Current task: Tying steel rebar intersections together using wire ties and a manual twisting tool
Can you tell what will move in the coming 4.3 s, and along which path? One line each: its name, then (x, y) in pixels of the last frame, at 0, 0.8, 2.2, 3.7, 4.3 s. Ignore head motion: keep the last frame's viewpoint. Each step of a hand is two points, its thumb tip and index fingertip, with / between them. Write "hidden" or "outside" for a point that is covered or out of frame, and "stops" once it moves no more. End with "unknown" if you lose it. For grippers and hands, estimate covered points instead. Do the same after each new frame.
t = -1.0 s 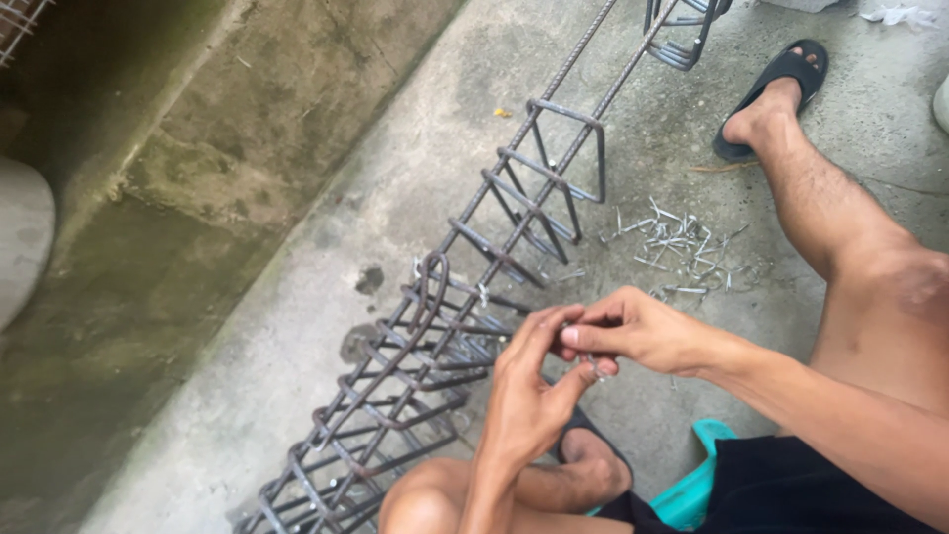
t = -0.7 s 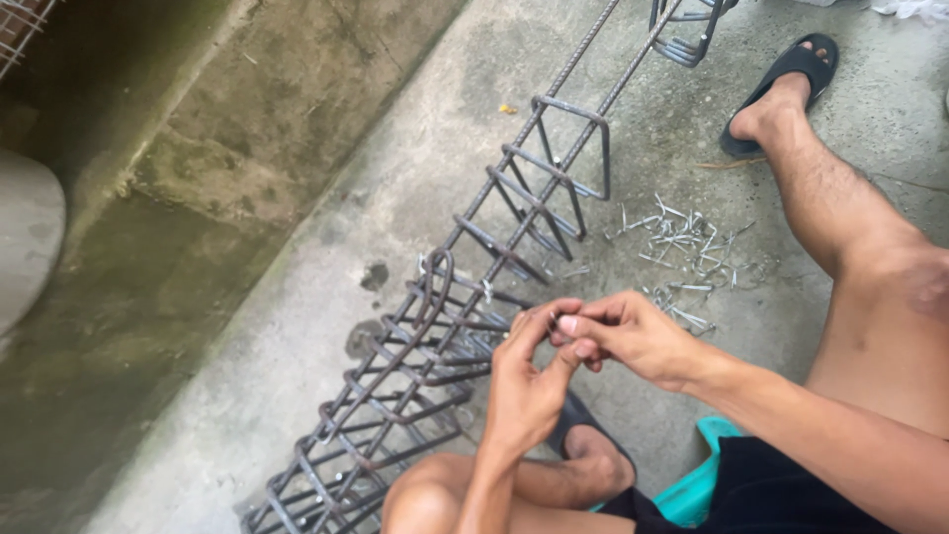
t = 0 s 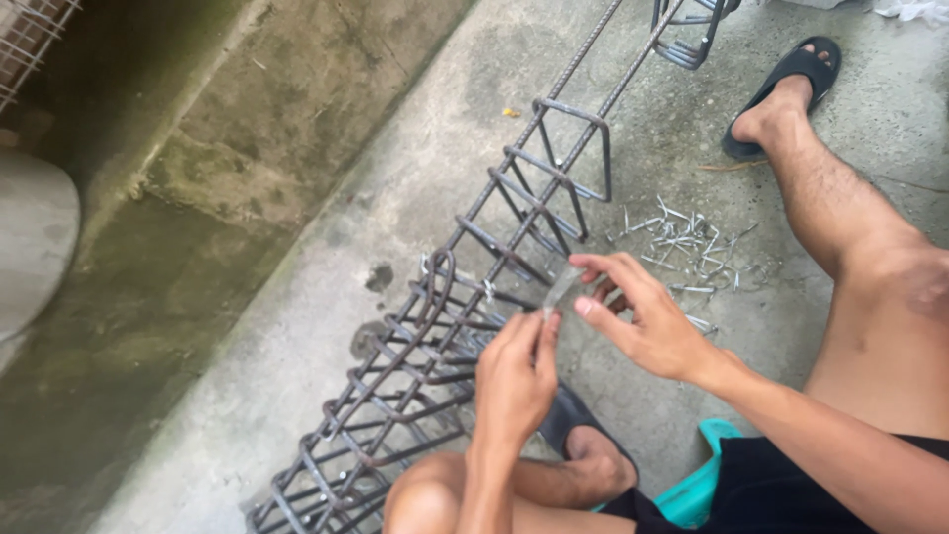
silver wire tie: (560, 289) (639, 282) (655, 298) (648, 302) (648, 306)
steel twisting tool with looped handle: (436, 289) (436, 289) (484, 316) (435, 257) (447, 224)
left hand: (554, 326)/(555, 326) (407, 334)/(441, 327) (462, 388)/(472, 322) (418, 290)/(419, 279) (418, 226)/(418, 233)
right hand: (582, 310)/(571, 262) (641, 287)/(630, 289) (650, 313)/(643, 311) (641, 318)/(637, 316) (644, 323)/(638, 322)

